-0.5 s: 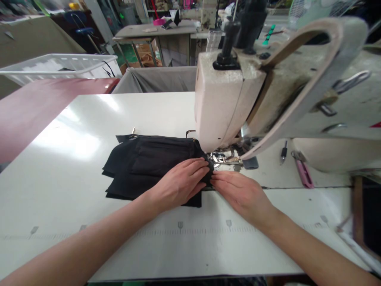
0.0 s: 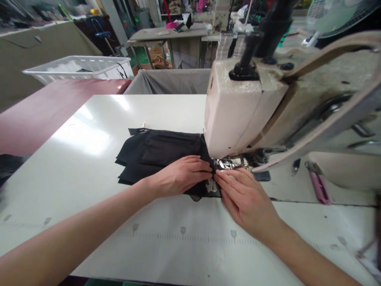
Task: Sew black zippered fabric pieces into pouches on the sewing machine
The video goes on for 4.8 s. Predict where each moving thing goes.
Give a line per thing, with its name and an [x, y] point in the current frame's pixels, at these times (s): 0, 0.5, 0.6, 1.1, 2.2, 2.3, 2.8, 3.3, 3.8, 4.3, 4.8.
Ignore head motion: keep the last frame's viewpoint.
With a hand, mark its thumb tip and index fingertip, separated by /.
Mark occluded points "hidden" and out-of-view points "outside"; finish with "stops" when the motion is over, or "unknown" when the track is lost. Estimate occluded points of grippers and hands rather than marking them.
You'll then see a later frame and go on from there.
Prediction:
black zippered fabric pouch: [165, 159] [162, 150] [161, 151] [182, 238] [186, 228] [184, 222] [168, 230] [169, 226] [169, 226] [170, 226] [167, 225]
left hand: [202, 180]/[215, 181] [200, 161]/[210, 157] [202, 169]/[208, 156] [184, 183]/[185, 166] [189, 191]/[204, 168] [193, 214]/[208, 184] [218, 181]/[226, 179] [217, 179]/[222, 178] [221, 177]/[226, 177] [221, 174]/[225, 172] [210, 173]/[209, 175]
right hand: [222, 191]/[211, 177] [225, 192]/[215, 177] [230, 194]/[219, 178] [227, 208]/[222, 201] [222, 185]/[231, 196] [222, 185]/[226, 190] [225, 190]/[216, 185] [226, 184]/[220, 186] [227, 184]/[220, 181] [224, 185]/[221, 184] [215, 200]/[215, 173]

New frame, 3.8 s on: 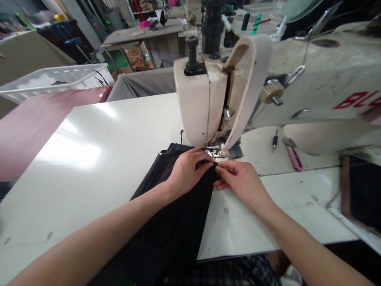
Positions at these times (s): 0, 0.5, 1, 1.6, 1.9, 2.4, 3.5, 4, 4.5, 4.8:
black zippered fabric pouch: [168, 214] [168, 214] [165, 214] [175, 215] [176, 213] [174, 199] [173, 218] [176, 215] [175, 215] [175, 205]
left hand: [209, 164]/[213, 164] [208, 162]/[212, 159] [200, 162]/[199, 165] [200, 156]/[197, 161] [199, 154]/[196, 158] [209, 269]/[200, 194] [197, 275]/[208, 263] [203, 277]/[212, 268] outside [206, 248]/[208, 235]
right hand: [215, 169]/[209, 168] [211, 170]/[210, 170] [205, 184]/[203, 162] [213, 179]/[202, 162] [213, 176]/[203, 161] [206, 218]/[203, 193] [198, 273]/outside [206, 280]/[193, 284] [218, 264]/[210, 235] [217, 269]/[203, 264]

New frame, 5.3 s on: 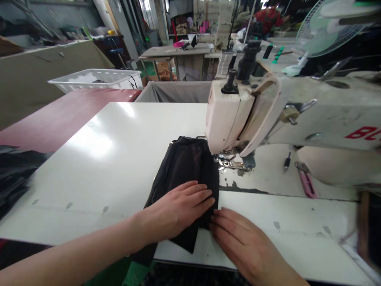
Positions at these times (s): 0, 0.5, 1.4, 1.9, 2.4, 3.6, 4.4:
black zippered fabric pouch: [185, 184] [186, 164] [186, 142] [176, 174] [177, 175] [178, 173] [175, 175]
left hand: [202, 212]/[216, 201] [198, 196]/[211, 195] [199, 160]/[208, 156] [199, 191]/[215, 180] [212, 176]/[223, 172] [217, 169]/[220, 169] [211, 167]/[210, 170]
right hand: [223, 237]/[208, 228] [228, 202]/[212, 194] [226, 183]/[215, 170] [233, 202]/[221, 198] [217, 178]/[214, 179] [219, 174]/[216, 174] [221, 185]/[214, 171]

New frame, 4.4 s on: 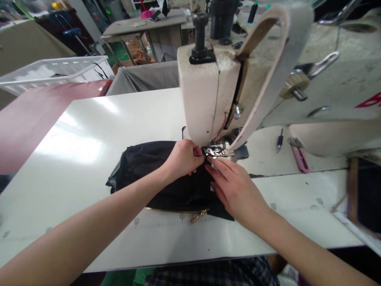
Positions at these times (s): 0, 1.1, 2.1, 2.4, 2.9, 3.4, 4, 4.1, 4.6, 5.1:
black zippered fabric pouch: [163, 176] [164, 177] [162, 173] [162, 174] [160, 173] [159, 172] [159, 172] [160, 171] [159, 170] [162, 168]
left hand: [202, 159]/[201, 163] [200, 155]/[200, 157] [204, 191]/[203, 190] [200, 187]/[204, 189] [198, 185]/[204, 187] [204, 188]/[210, 186] [209, 191]/[210, 188] [208, 189]/[210, 188] stops
right hand: [214, 179]/[206, 164] [216, 176]/[206, 161] [220, 221]/[210, 209] [221, 221]/[209, 209] [204, 195]/[206, 198] [209, 188]/[205, 192] [212, 185]/[209, 194] [213, 184]/[211, 195] [218, 184]/[221, 177] [214, 168]/[213, 168]

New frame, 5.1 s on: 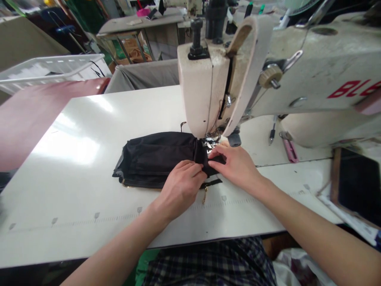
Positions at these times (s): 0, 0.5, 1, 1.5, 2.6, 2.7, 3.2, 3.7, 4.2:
black zippered fabric pouch: [162, 160] [162, 160] [162, 163] [162, 163] [161, 158] [161, 154] [161, 147] stops
left hand: [204, 176]/[207, 179] [204, 177]/[207, 179] [206, 178]/[209, 180] [206, 178]/[209, 179] [203, 169]/[208, 169] [202, 165]/[208, 164] [201, 158]/[204, 160] stops
right hand: [211, 160]/[210, 160] [218, 157]/[219, 151] [225, 178]/[209, 163] [222, 179]/[205, 167] [220, 173]/[206, 163] [219, 171]/[206, 158] [216, 172]/[205, 159] [218, 173]/[207, 161] [219, 168]/[209, 161]

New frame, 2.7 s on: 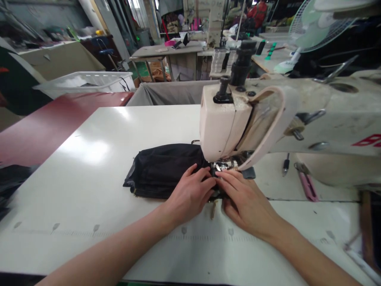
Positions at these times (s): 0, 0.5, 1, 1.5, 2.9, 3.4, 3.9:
black zippered fabric pouch: [170, 171] [171, 164] [171, 165] [170, 165] [166, 158] stops
smartphone: [373, 230] [373, 230] [373, 230] [373, 230] [373, 230] [373, 230] outside
left hand: [211, 189]/[217, 189] [210, 181]/[212, 183] [210, 182]/[212, 184] [208, 182]/[212, 184] [205, 166]/[205, 168] unknown
right hand: [228, 198]/[215, 181] [225, 199]/[214, 183] [226, 201]/[216, 185] [229, 195]/[217, 186] [229, 189]/[222, 180] [292, 201]/[293, 174] [360, 226]/outside

